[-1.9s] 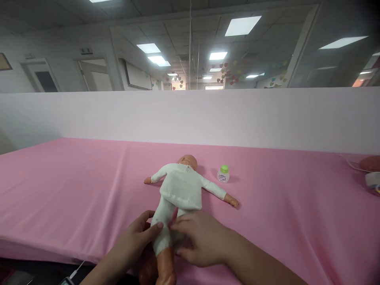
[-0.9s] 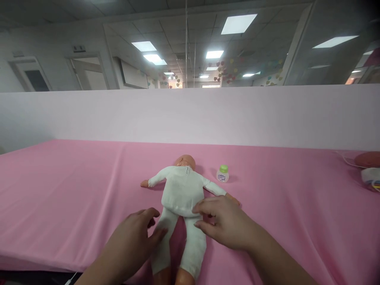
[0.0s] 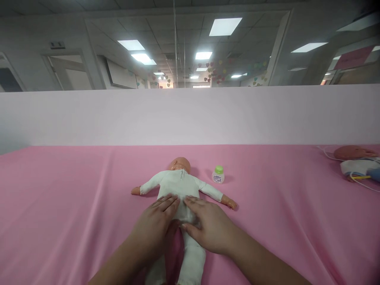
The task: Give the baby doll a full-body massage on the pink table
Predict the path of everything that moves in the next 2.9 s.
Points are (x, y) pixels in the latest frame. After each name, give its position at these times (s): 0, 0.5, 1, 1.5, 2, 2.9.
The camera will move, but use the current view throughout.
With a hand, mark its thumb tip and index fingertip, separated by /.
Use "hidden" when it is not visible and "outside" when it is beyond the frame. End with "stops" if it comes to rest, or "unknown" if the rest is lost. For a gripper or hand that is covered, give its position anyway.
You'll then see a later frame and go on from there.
left hand: (175, 223)/(182, 202) (178, 213)/(183, 199) (179, 209)/(183, 195) (178, 204)/(183, 192) (181, 195)/(183, 182) (178, 185)/(180, 174)
right hand: (184, 227)/(182, 200) (182, 224)/(182, 197) (180, 224)/(183, 193) (177, 215)/(180, 190) (177, 197)/(179, 180) (179, 186)/(181, 175)

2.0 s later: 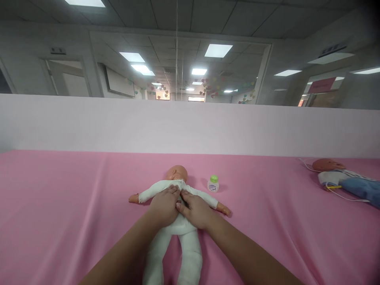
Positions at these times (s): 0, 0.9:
left hand: (179, 202)/(181, 189) (177, 193)/(178, 182)
right hand: (177, 204)/(178, 188) (178, 193)/(179, 183)

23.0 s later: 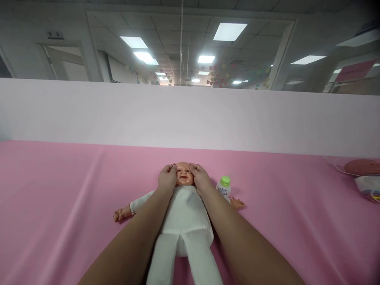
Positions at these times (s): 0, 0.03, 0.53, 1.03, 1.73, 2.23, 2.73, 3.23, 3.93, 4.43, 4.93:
left hand: (176, 166)/(177, 166) (176, 166)/(176, 166) (180, 169)/(176, 165) (177, 168)/(177, 166) (173, 169)/(175, 165) (180, 179)/(176, 167) (183, 181)/(176, 167) (175, 173)/(176, 167) (179, 179)/(175, 168) (177, 175)/(174, 166) (177, 176)/(174, 166)

